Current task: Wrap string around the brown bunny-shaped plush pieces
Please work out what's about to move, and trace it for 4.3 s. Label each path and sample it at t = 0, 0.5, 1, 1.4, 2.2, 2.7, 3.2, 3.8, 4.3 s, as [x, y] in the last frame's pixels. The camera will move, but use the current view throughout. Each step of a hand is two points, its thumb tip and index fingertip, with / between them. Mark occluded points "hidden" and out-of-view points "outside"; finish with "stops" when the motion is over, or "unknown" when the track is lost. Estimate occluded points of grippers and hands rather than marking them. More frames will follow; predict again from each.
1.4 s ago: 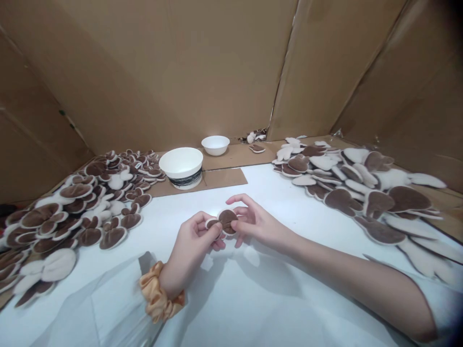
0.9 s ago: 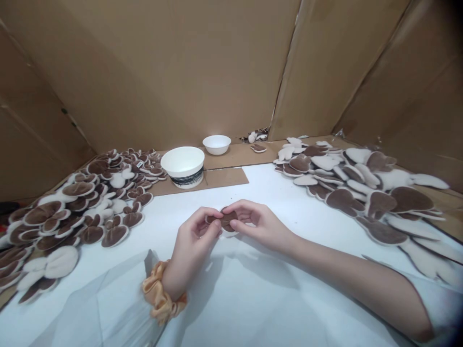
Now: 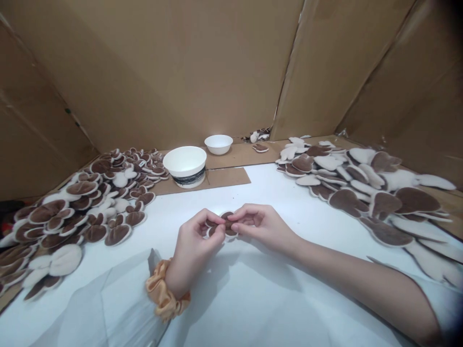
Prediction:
brown bunny-shaped plush piece: [227, 226] [227, 225] [230, 227] [229, 229] [230, 230] [228, 228] [229, 230] [231, 232] [232, 235]
left hand: [223, 226]/[223, 226] [225, 224]/[222, 225] [228, 227]/[226, 229] [226, 226]/[227, 228] [225, 232]/[226, 233] [228, 230]/[227, 224] [221, 230]/[225, 233] [226, 233]/[229, 229] [223, 236]/[228, 236]
right hand: [233, 226]/[231, 222] [238, 224]/[230, 215] [239, 226]/[235, 226] [234, 237]/[232, 225] [236, 233]/[230, 225] [237, 225]/[237, 227] [236, 237]/[233, 225] [241, 231]/[235, 235] [232, 248]/[224, 230]

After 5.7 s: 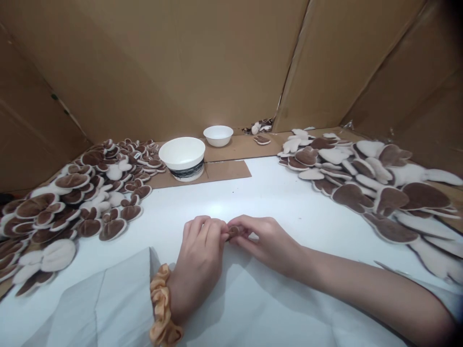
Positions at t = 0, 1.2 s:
brown bunny-shaped plush piece: [233, 231] [228, 219]
left hand: [222, 234]/[227, 237] [224, 224]/[219, 210]
right hand: [236, 239]/[226, 235] [233, 226]/[231, 223]

